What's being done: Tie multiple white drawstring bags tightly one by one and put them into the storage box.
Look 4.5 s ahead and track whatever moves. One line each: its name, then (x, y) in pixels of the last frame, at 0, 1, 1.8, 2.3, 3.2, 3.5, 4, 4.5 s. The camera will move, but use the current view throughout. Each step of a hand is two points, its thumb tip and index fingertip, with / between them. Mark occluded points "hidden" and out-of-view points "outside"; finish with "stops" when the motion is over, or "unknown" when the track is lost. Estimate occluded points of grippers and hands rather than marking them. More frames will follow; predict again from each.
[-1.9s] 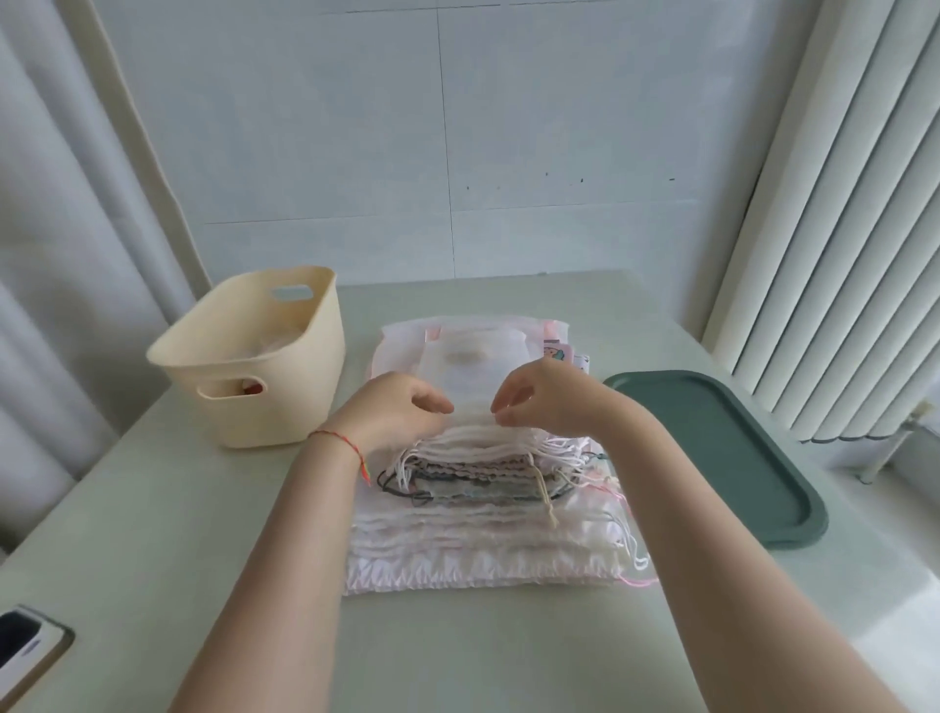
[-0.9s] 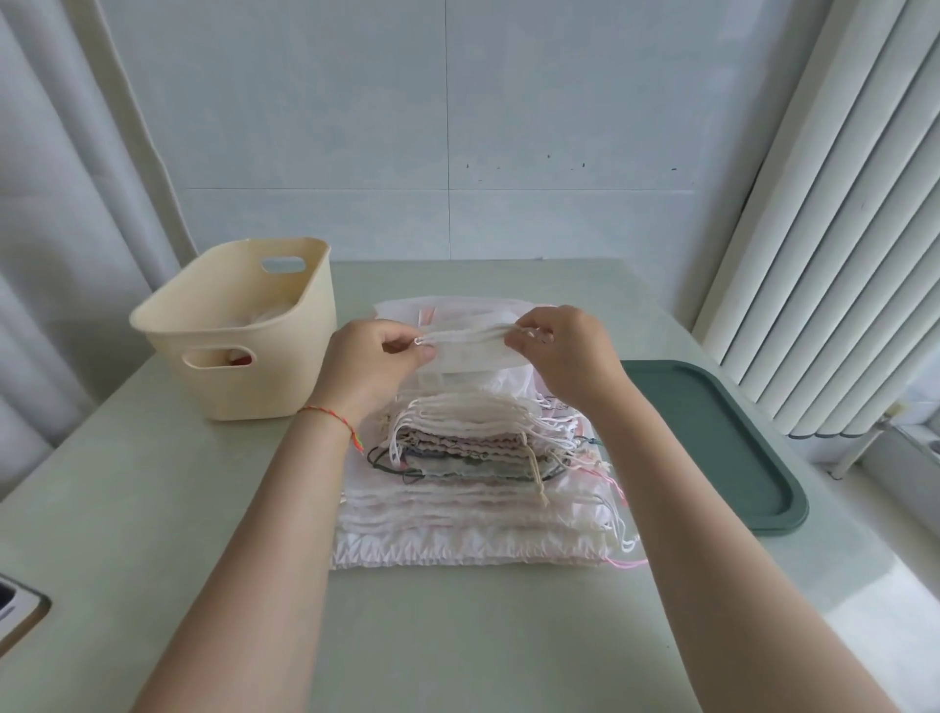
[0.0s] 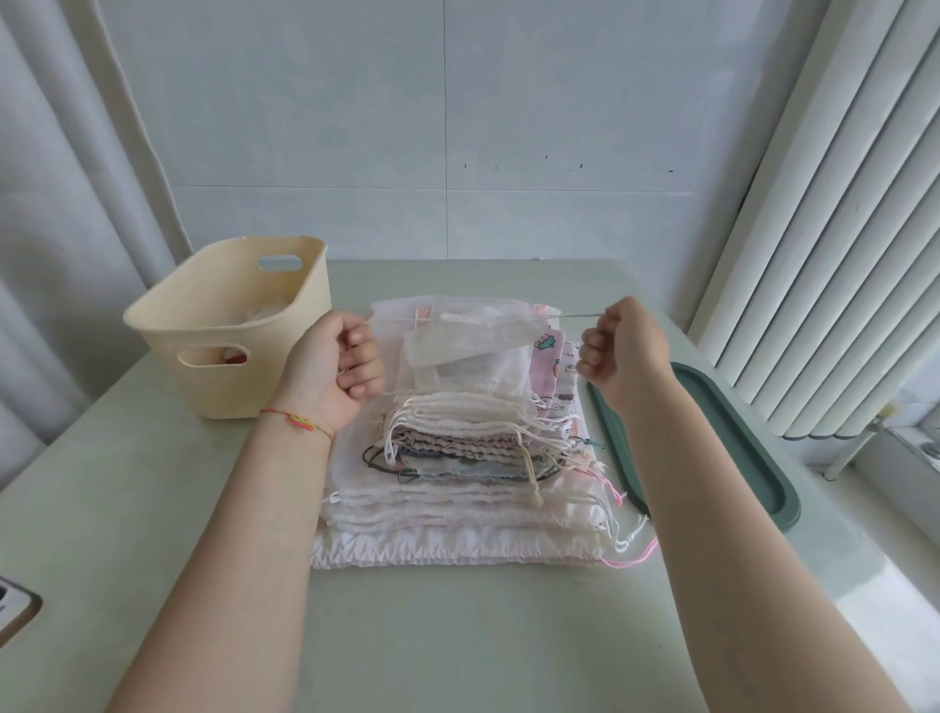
small white drawstring bag: (470, 340) (474, 382) (479, 387) (479, 385) (485, 397) (502, 396) (480, 386) (476, 388)
left hand: (365, 326)/(352, 340) (401, 322)/(421, 339) (441, 338)/(458, 324) (461, 353)/(473, 361) (476, 370)/(481, 380) (503, 382)/(486, 399) (471, 344)/(477, 367) (457, 330)/(470, 343)
right hand: (605, 324)/(614, 331) (526, 328)/(535, 359) (491, 341)/(496, 352) (517, 294)/(504, 307) (484, 348)/(544, 364) (489, 288)/(476, 304) (486, 347)/(478, 335) (473, 349)/(479, 356)

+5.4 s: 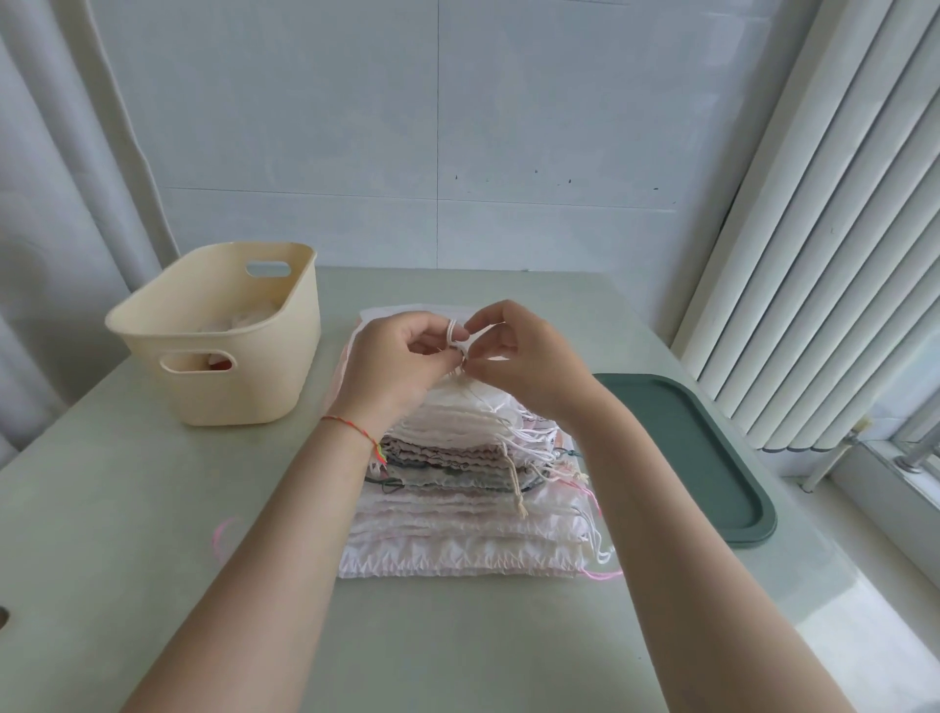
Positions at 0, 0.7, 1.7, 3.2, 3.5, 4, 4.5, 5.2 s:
small white drawstring bag: (467, 395) (472, 395) (476, 386) (452, 386) (450, 388) (467, 392) stops
left hand: (468, 354)/(473, 332) (466, 348)/(464, 338) (442, 356)/(441, 365) (415, 345)/(410, 356) (353, 256)/(420, 329) (461, 364)/(448, 392) (451, 343)/(467, 350) (453, 346)/(454, 364)
right hand: (465, 366)/(470, 334) (472, 359)/(472, 330) (538, 268)/(554, 305) (484, 356)/(476, 359) (492, 356)/(482, 359) (485, 350)/(477, 354) (467, 361)/(466, 362) (464, 308)/(445, 298)

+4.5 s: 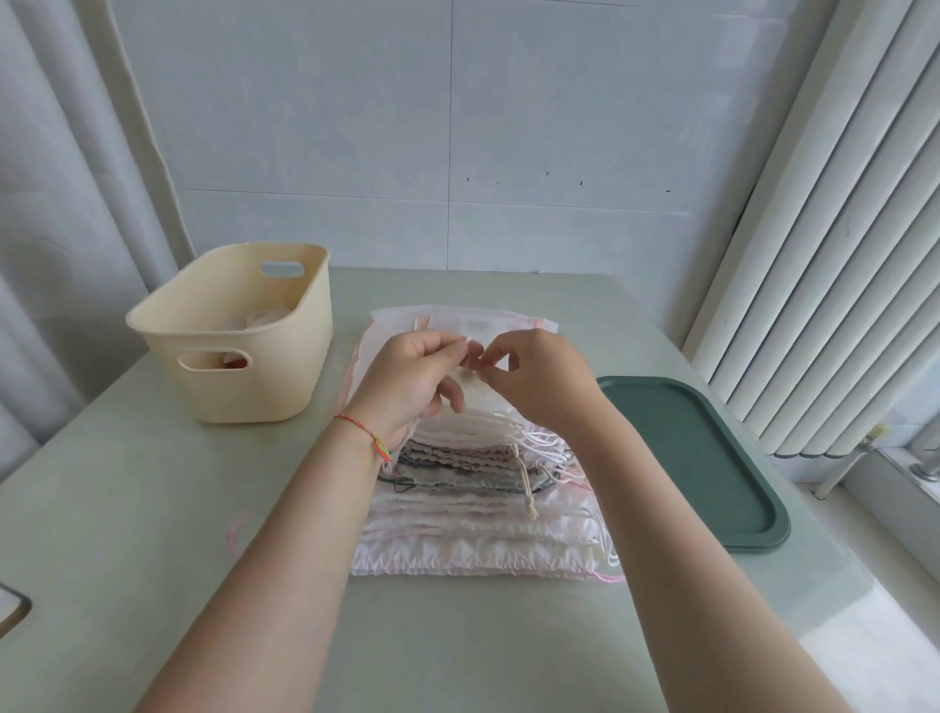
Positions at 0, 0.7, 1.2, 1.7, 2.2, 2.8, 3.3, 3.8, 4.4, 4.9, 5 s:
small white drawstring bag: (477, 394) (477, 392) (472, 393) (474, 397) (481, 403) (479, 405) (472, 396) (468, 396) (458, 395) stops
left hand: (463, 344)/(479, 351) (465, 347)/(465, 365) (465, 354)/(459, 378) (464, 340)/(462, 378) (472, 366)/(468, 382) (474, 368)/(469, 390) (442, 351)/(461, 371) (442, 358)/(453, 363) (455, 352)/(437, 350) (471, 359)/(450, 352) (466, 364)/(450, 356)
right hand: (479, 362)/(478, 363) (477, 310)/(457, 299) (497, 324)/(493, 332) (481, 364)/(478, 370) (494, 309)/(500, 262) (486, 331)/(480, 334) (467, 346)/(458, 324) (480, 366)/(481, 368) (460, 359)/(471, 350) (469, 351)/(452, 349) (471, 350)/(452, 350)

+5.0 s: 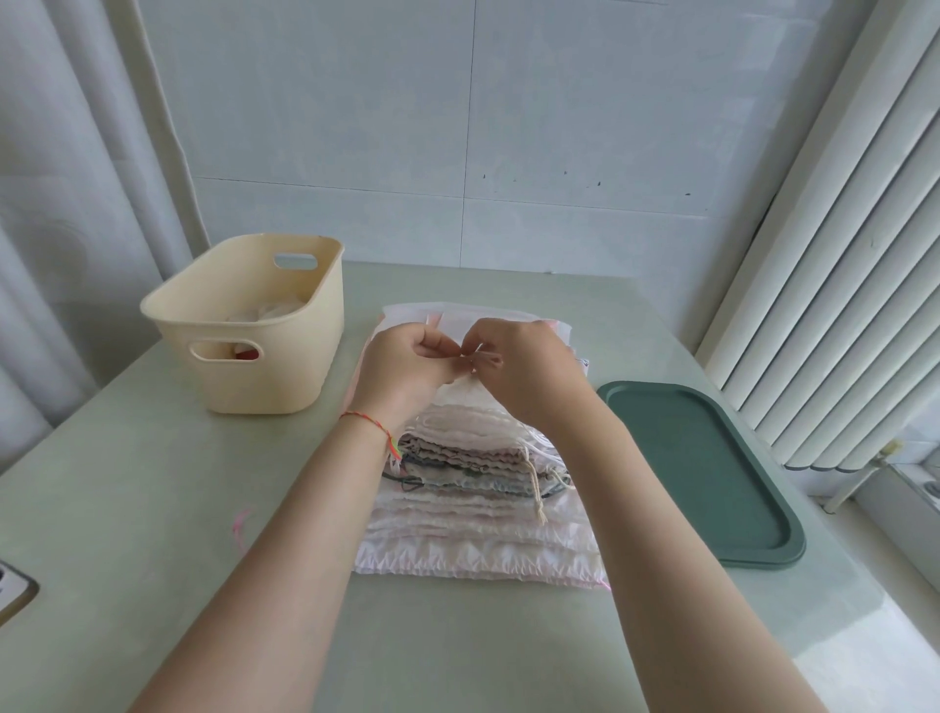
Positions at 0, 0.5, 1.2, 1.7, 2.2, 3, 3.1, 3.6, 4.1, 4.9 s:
small white drawstring bag: (467, 395) (471, 398) (470, 395) (480, 403) (484, 400) (487, 401) (492, 395) (490, 402) (522, 379) (547, 387)
left hand: (479, 364)/(462, 355) (483, 364)/(467, 354) (477, 358)/(461, 351) (469, 362)/(468, 352) (474, 352)/(475, 349) (469, 361)/(453, 390) (471, 363)/(450, 392) (469, 353)/(468, 350) (500, 338)/(475, 365) (531, 359)/(518, 385)
right hand: (484, 350)/(464, 349) (487, 357)/(468, 345) (480, 351)/(468, 349) (489, 344)/(478, 346) (487, 357)/(489, 362) (497, 357)/(494, 363) (503, 350)/(500, 355) (522, 335)/(516, 341) (542, 372)/(551, 353) (590, 382)/(588, 381)

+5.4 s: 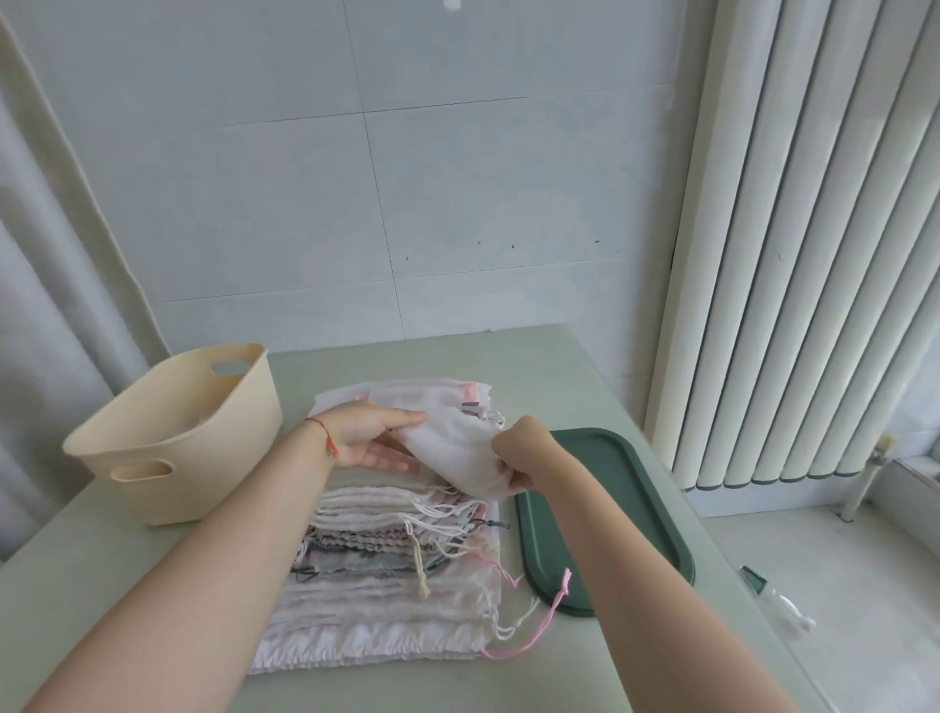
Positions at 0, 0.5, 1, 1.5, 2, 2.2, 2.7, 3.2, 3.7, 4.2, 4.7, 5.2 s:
small white drawstring bag: (458, 448) (432, 408) (247, 349) (141, 392) (176, 408) (193, 405) stops
small white drawstring bag: (394, 476) (394, 476) (394, 476) (394, 476) (394, 476) (394, 476) (396, 453) (402, 448) (402, 463) (412, 465) (399, 469) (381, 482)
cream plastic storage box: (184, 434) (184, 434) (201, 433) (210, 437) (213, 428) (191, 429) stops
left hand: (428, 423)/(414, 424) (411, 398)/(413, 373) (132, 396)/(128, 371) (120, 428)/(119, 404) (113, 413)/(117, 396) (133, 385)/(147, 380) (330, 493)/(334, 479) (321, 448)/(307, 467) (311, 429)/(319, 438) (287, 431)/(273, 453) (328, 417)/(344, 427) (319, 405)/(329, 440)
right hand: (505, 453)/(496, 457) (447, 416)/(454, 403) (262, 344)/(289, 347) (196, 387)/(178, 383) (196, 385)/(202, 388) (217, 359)/(203, 362) (362, 486)/(374, 481) (410, 423)/(412, 428) (424, 429)/(417, 443) (435, 406)/(433, 418) (394, 382)/(394, 407) (331, 457)/(337, 417)

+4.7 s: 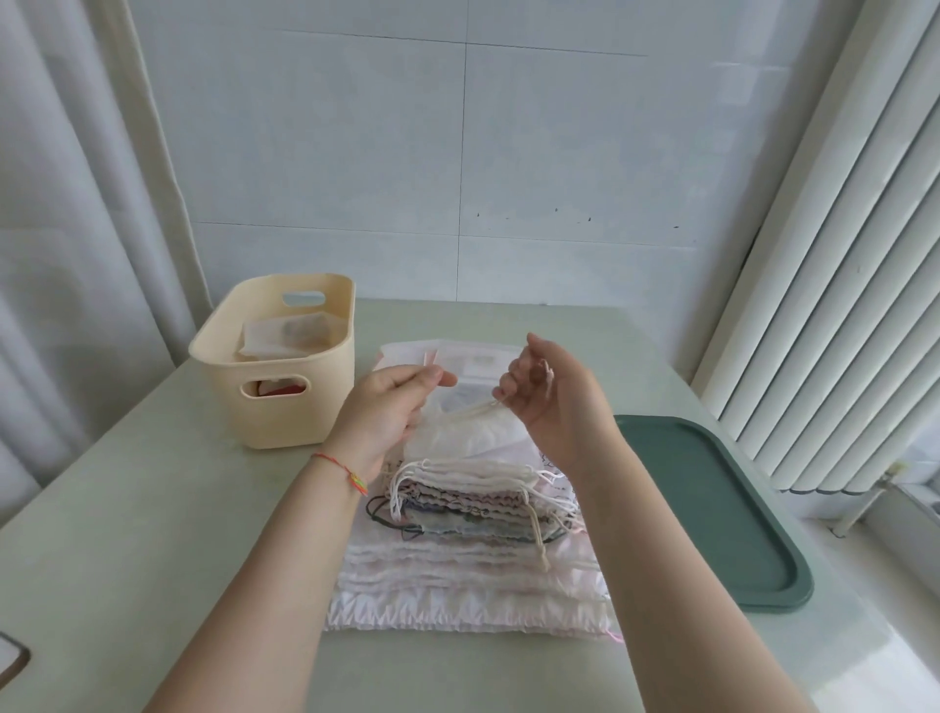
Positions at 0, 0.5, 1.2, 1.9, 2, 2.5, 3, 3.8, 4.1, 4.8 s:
small white drawstring bag: (470, 434) (449, 444) (481, 444) (483, 446) (485, 443) (485, 441) (476, 439) (476, 441) (474, 448) (480, 453)
left hand: (439, 369)/(454, 382) (436, 355)/(439, 394) (450, 397)/(461, 411) (449, 393)/(457, 405) (470, 401)/(477, 413) (472, 392)/(480, 419) (455, 383)/(463, 393) (460, 396)/(465, 389) (466, 400)/(466, 393) (457, 393)/(459, 393)
right hand: (521, 341)/(528, 368) (448, 412)/(451, 371) (515, 362)/(514, 377) (485, 403)/(506, 429) (481, 380)/(504, 417) (488, 400)/(467, 376) (474, 400)/(481, 411) (481, 401)/(474, 386) (471, 410)/(466, 381) (474, 413)/(473, 388)

